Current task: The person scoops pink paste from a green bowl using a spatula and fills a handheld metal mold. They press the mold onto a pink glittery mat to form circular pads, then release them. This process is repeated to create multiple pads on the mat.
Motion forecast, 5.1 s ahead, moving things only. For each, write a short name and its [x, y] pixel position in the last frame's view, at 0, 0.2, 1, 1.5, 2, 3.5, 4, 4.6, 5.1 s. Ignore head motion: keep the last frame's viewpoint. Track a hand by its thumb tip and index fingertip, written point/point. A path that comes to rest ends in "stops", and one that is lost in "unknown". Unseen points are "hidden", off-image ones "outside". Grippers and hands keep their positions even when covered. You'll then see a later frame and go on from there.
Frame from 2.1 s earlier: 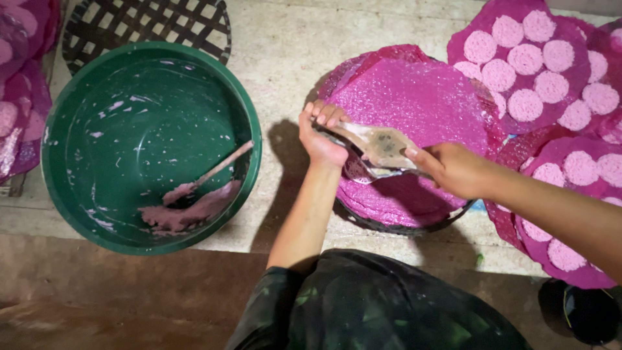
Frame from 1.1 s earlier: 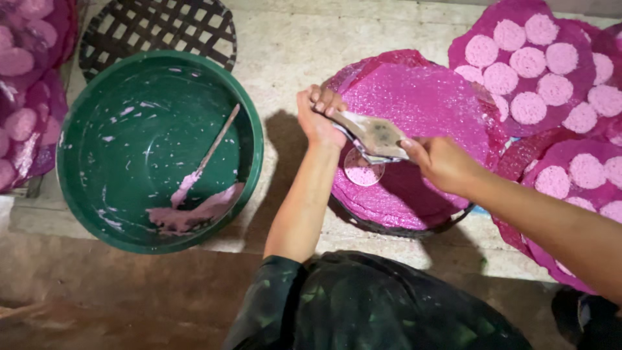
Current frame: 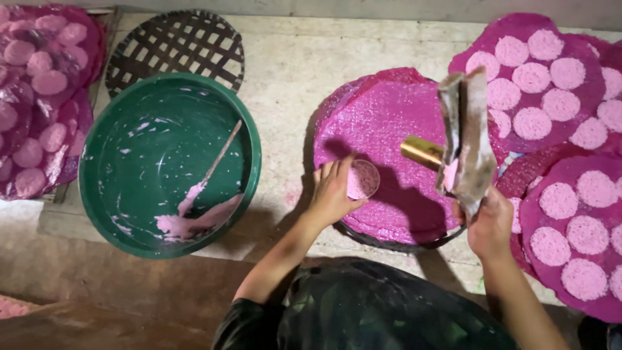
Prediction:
hand press mold with brass nozzle: [461, 151] [491, 158] [343, 344] [110, 223] [41, 186] [12, 171] [89, 179] [53, 144] [66, 137]
wooden spatula: [212, 170] [212, 170] [212, 170] [212, 170] [194, 191] [151, 195] [137, 161] [89, 184] [116, 183]
small white ring: [360, 180] [363, 154] [366, 132] stops
left hand: [364, 203]/[351, 154] [376, 176]/[351, 123] [314, 328]/[332, 306] [113, 246]/[138, 231] [68, 197]/[64, 186] [41, 180]/[16, 160] [99, 193]/[90, 164] [71, 158]/[43, 127] [83, 145]/[62, 120]
right hand: [496, 199]/[460, 188] [520, 215]/[480, 193] outside/[377, 336] [185, 138]/[146, 146] [183, 196]/[191, 190] [141, 207]/[136, 194] [114, 183]/[117, 176] [90, 198]/[67, 172] [109, 194]/[97, 169]

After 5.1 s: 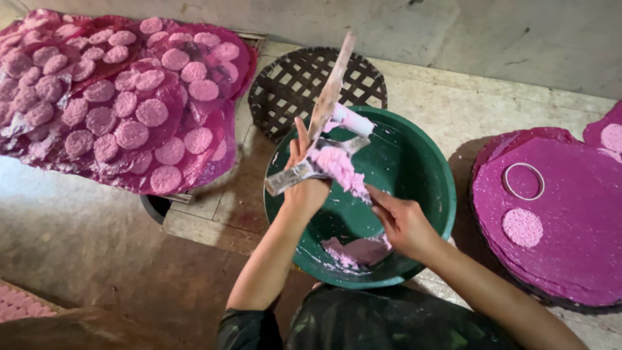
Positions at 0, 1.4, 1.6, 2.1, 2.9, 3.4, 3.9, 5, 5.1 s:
hand press mold with brass nozzle: [323, 151] [326, 177] [335, 176] [320, 154] [328, 170] [351, 144] [308, 121] outside outside
wooden spatula: [374, 199] [438, 190] [412, 201] [363, 193] [431, 132] [389, 158] [410, 246] [364, 192] [364, 192]
left hand: [333, 160]/[326, 135] [325, 191]/[328, 160] [346, 198]/[350, 169] [329, 169]/[314, 133] [318, 205]/[326, 181] [359, 180]/[358, 166] [328, 159]/[320, 136] [619, 287]/outside [620, 260]/[613, 239]
right hand: [372, 208]/[366, 184] [427, 203]/[418, 193] [371, 206]/[370, 195] [371, 209]/[360, 180] [454, 153]/[444, 129] [395, 176]/[397, 159] [414, 244]/[402, 231] outside outside/[616, 271]

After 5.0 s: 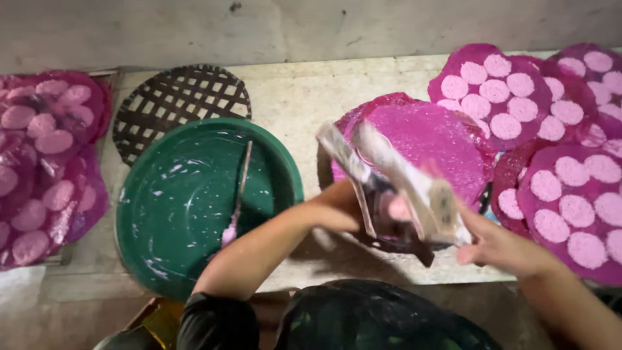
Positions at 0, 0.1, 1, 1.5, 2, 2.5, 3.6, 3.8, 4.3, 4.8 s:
hand press mold with brass nozzle: [403, 194] [417, 178] [484, 178] [495, 179] [469, 160] [402, 166] [383, 143] [374, 141] [384, 141] [386, 147]
small white ring: [366, 146] [366, 146] [366, 146] [366, 146] [374, 175] stops
left hand: [392, 227]/[404, 198] [403, 199]/[404, 181] [362, 195]/[344, 161] [358, 217]/[361, 198] [374, 198]/[374, 187] [325, 122]/[357, 98] [320, 113]/[333, 110] [312, 104]/[326, 105] [323, 107]/[336, 106] [333, 100]/[354, 95]
right hand: [465, 256]/[434, 179] [476, 247]/[438, 204] [480, 237]/[467, 210] [487, 232]/[462, 209] [473, 217]/[460, 186] [445, 175]/[422, 209] [409, 150]/[422, 169] [404, 152]/[407, 164] [414, 149]/[422, 178] [421, 167]/[409, 170]

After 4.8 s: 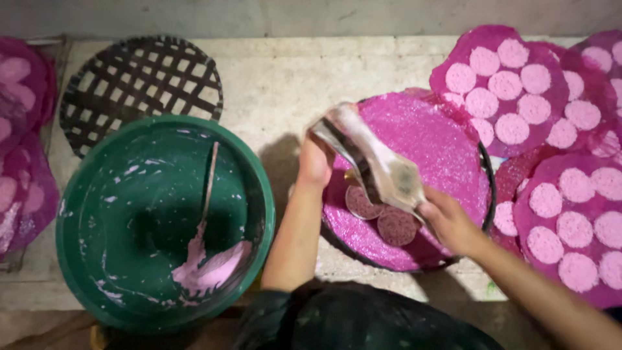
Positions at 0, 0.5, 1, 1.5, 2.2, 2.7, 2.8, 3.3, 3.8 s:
hand press mold with brass nozzle: [381, 173] [509, 171] [460, 154] [370, 127] [367, 126] [374, 121] [376, 124] [439, 107] [553, 164]
small white ring: [365, 198] [372, 186] [373, 148] [368, 150] [368, 150] [368, 150] [368, 150] [373, 149] [387, 142]
left hand: [320, 116]/[345, 107] [373, 211]/[372, 153] [392, 140]/[362, 97] [301, 81]/[311, 90] [308, 81]/[313, 91] [317, 76]/[321, 89] [319, 80]/[322, 91] [383, 144]/[360, 116] [398, 162]/[377, 115]
right hand: [420, 199]/[406, 194] [530, 231]/[485, 191] [474, 191]/[450, 201] [401, 131]/[404, 153] [395, 135]/[402, 145] [406, 123]/[408, 138] [406, 125]/[414, 144] [474, 143]/[446, 153] [571, 217]/[516, 202]

